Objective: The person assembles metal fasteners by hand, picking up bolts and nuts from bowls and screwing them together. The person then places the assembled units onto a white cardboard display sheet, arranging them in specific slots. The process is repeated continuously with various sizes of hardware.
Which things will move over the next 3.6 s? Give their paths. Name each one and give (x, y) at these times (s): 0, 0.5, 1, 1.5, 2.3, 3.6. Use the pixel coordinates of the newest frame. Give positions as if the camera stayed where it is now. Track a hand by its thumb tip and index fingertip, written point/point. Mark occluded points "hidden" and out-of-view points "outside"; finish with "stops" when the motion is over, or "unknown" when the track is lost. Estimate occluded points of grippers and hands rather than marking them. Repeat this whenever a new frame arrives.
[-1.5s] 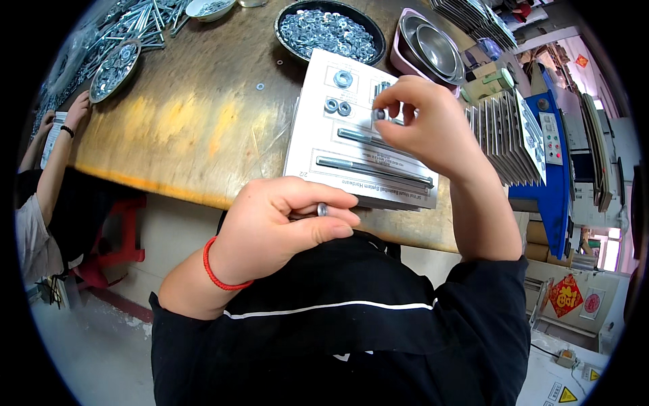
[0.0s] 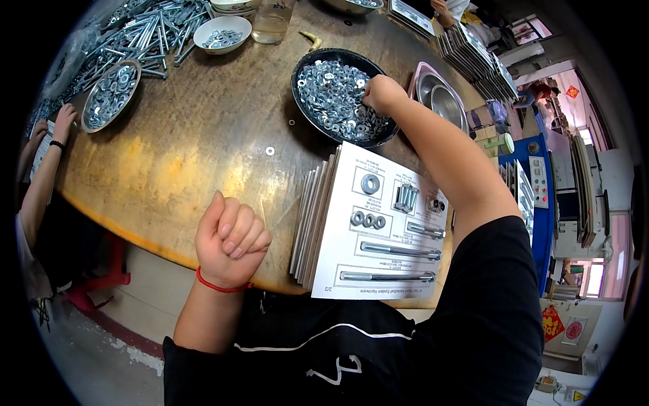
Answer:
small silver washer: hidden (263, 233) (329, 292) (384, 334) (387, 335) (310, 237)
small bunch of silver washers: hidden (305, 241) (328, 302) (391, 334) (395, 337) (390, 215)
left hand: (219, 191)/(221, 230) (223, 188)/(291, 161) (287, 252)/(359, 225) (390, 343)/(392, 330) (392, 353)/(396, 331) (323, 251)/(330, 239)
right hand: (365, 101)/(369, 98) (321, 240)/(313, 225) (339, 303)/(332, 299) (395, 339)/(401, 344) (387, 342)/(394, 333) (398, 226)/(395, 211)

